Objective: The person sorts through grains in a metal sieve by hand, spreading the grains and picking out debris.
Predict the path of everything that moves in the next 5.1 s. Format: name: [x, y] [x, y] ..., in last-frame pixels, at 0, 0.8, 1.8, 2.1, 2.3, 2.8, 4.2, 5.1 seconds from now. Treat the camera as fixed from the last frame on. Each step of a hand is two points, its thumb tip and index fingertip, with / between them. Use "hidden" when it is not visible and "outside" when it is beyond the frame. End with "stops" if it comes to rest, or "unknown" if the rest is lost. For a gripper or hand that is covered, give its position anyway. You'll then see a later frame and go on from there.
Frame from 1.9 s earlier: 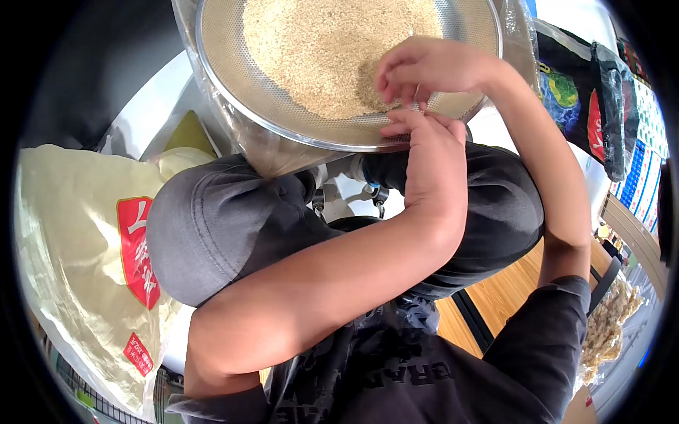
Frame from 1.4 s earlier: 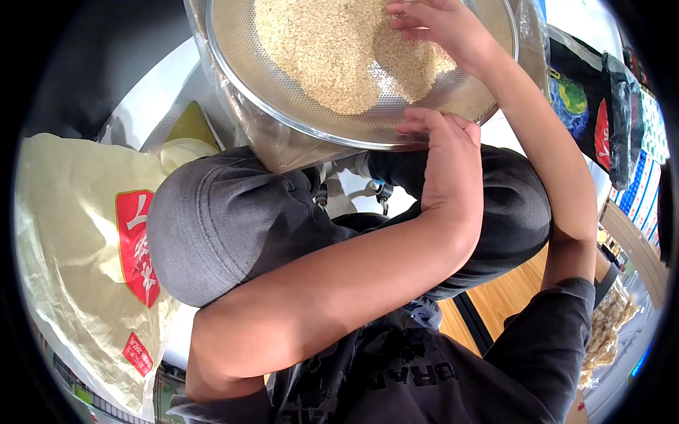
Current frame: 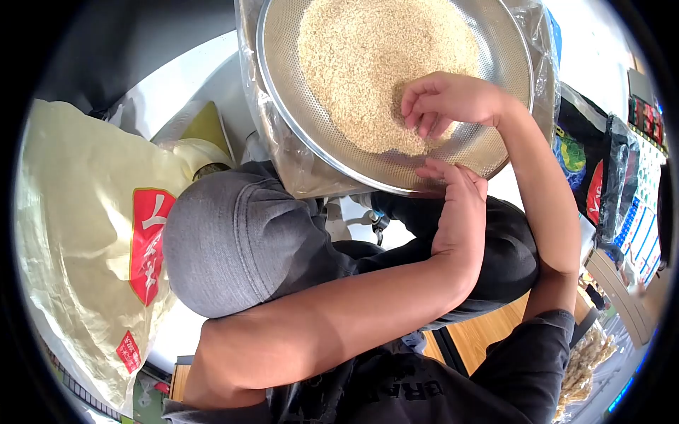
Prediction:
round metal sieve with grains: [393, 76] [391, 79] [399, 70] [407, 70] [414, 71] [408, 72] [399, 76] [395, 77]
left hand: [448, 197]/[450, 168] [444, 197]/[450, 170] [453, 187]/[454, 166] [446, 188]/[450, 164] [447, 186]/[450, 168] stops
right hand: [414, 111]/[408, 118] [367, 52]/[367, 41] [465, 58]/[463, 54] [545, 95]/[547, 90] [550, 105]/[551, 92] [489, 32]/[479, 28] [445, 101]/[447, 119] [432, 108]/[427, 120]

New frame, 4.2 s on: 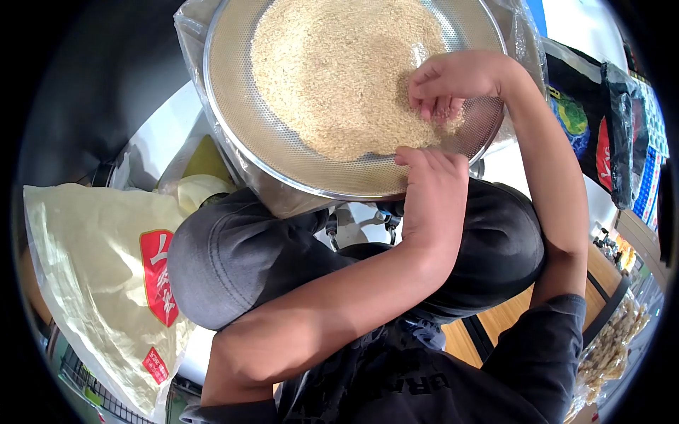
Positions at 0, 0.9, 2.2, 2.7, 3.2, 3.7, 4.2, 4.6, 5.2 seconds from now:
round metal sieve with grains: [354, 78] [350, 80] [349, 97] [347, 106] [348, 106] [348, 105] [361, 99] [365, 98] [357, 101]
right hand: [408, 91]/[418, 109] [395, 102]/[394, 115] [377, 104]/[372, 101] [376, 100]/[374, 100] [370, 104]/[376, 100] [423, 69]/[421, 73] [517, 118]/[511, 117] [518, 106]/[508, 103] [404, 108]/[396, 102]

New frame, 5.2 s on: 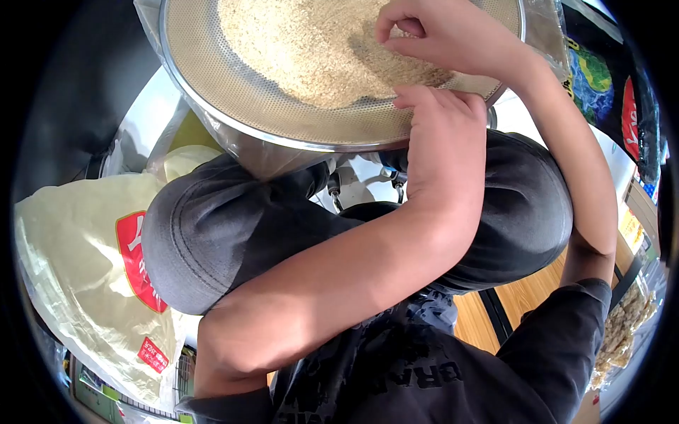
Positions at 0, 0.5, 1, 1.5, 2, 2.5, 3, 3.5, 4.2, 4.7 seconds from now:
round metal sieve with grains: [342, 38] [335, 45] [335, 50] stops
left hand: [440, 123]/[436, 105] [437, 129]/[437, 96] stops
right hand: [401, 41]/[390, 36] [378, 46]/[376, 43] [378, 47]/[380, 44] [371, 50]/[378, 43] [374, 48]/[379, 43] [383, 47]/[385, 41] [375, 46]/[378, 41] [372, 46]/[375, 41] [379, 43]/[384, 35] [385, 40]/[384, 32]

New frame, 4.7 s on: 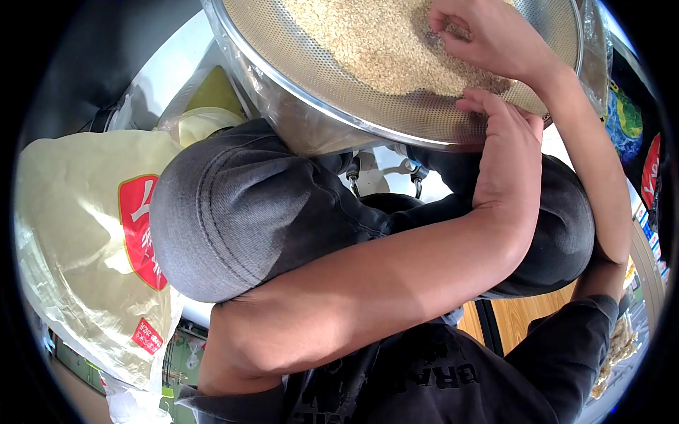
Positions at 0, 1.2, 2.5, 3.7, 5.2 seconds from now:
round metal sieve with grains: [397, 34] [397, 24] [398, 36] outside [429, 12]
left hand: [490, 146]/[498, 103] [498, 140]/[499, 108] [497, 144]/[498, 104] [493, 134]/[493, 106] [475, 43]/[476, 36]
right hand: [455, 38]/[455, 29] [449, 18]/[439, 25] [438, 38]/[446, 34] [607, 76]/[609, 72] [583, 58]/[578, 46]

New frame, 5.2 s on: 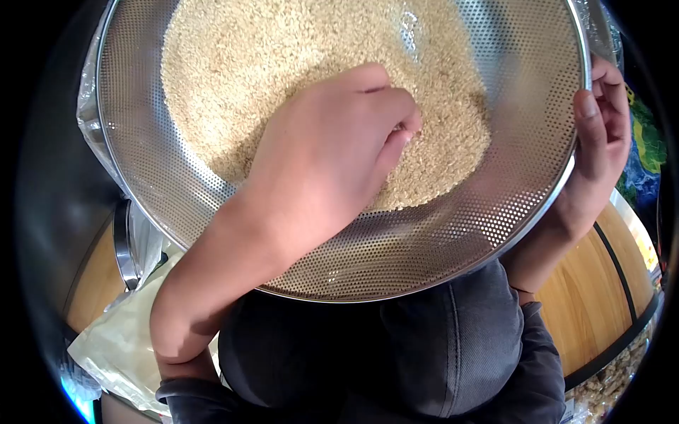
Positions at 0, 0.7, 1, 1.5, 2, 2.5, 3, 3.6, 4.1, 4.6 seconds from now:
round metal sieve with grains: [334, 106] [342, 119] [373, 112] [374, 72] [419, 48] [407, 53] [363, 76] [411, 67] [443, 67] [454, 69]
left hand: [397, 136]/[398, 123] [401, 134]/[410, 118] [394, 132]/[403, 120] [406, 134]/[417, 127] [467, 182]/[469, 162] [463, 197]/[476, 178] [397, 69]/[408, 52] [429, 66]/[440, 58] [416, 68]/[425, 57] [425, 67]/[439, 55]
right hand: [580, 93]/[571, 64] [587, 95]/[577, 70] [536, 93]/[556, 61] [574, 107]/[596, 86] [506, 191]/[527, 158] [502, 191]/[521, 170] [589, 117]/[594, 104] [572, 153]/[584, 148] [579, 158]/[591, 151] [573, 156]/[588, 154]

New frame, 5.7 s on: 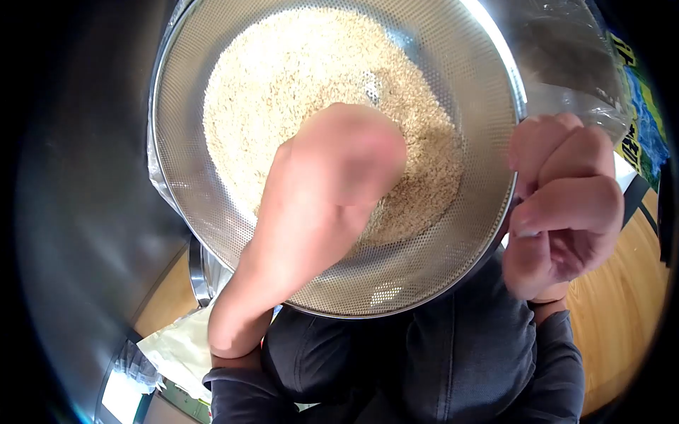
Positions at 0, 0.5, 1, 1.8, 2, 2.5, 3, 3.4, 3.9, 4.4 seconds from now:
round metal sieve with grains: [336, 131] [345, 154] [355, 152] [377, 104] [377, 93] [342, 110] [325, 122] [327, 123] [327, 133] [331, 137]
left hand: [383, 157]/[391, 147] [400, 161]/[406, 149] [398, 157]/[407, 143] [431, 70]/[447, 59] [509, 29]/[534, 6] [381, 112]/[403, 87] [383, 223]/[393, 167] [369, 209]/[378, 178] [372, 266]/[376, 228] [368, 279]/[391, 234]
right hand: [503, 218]/[519, 217] [523, 210]/[528, 220] [529, 210]/[533, 217] [510, 203]/[519, 204] [509, 197]/[515, 203] [506, 199]/[523, 203] [508, 201]/[526, 206] [505, 205]/[524, 199] [509, 202]/[523, 204] [529, 195]/[534, 205]

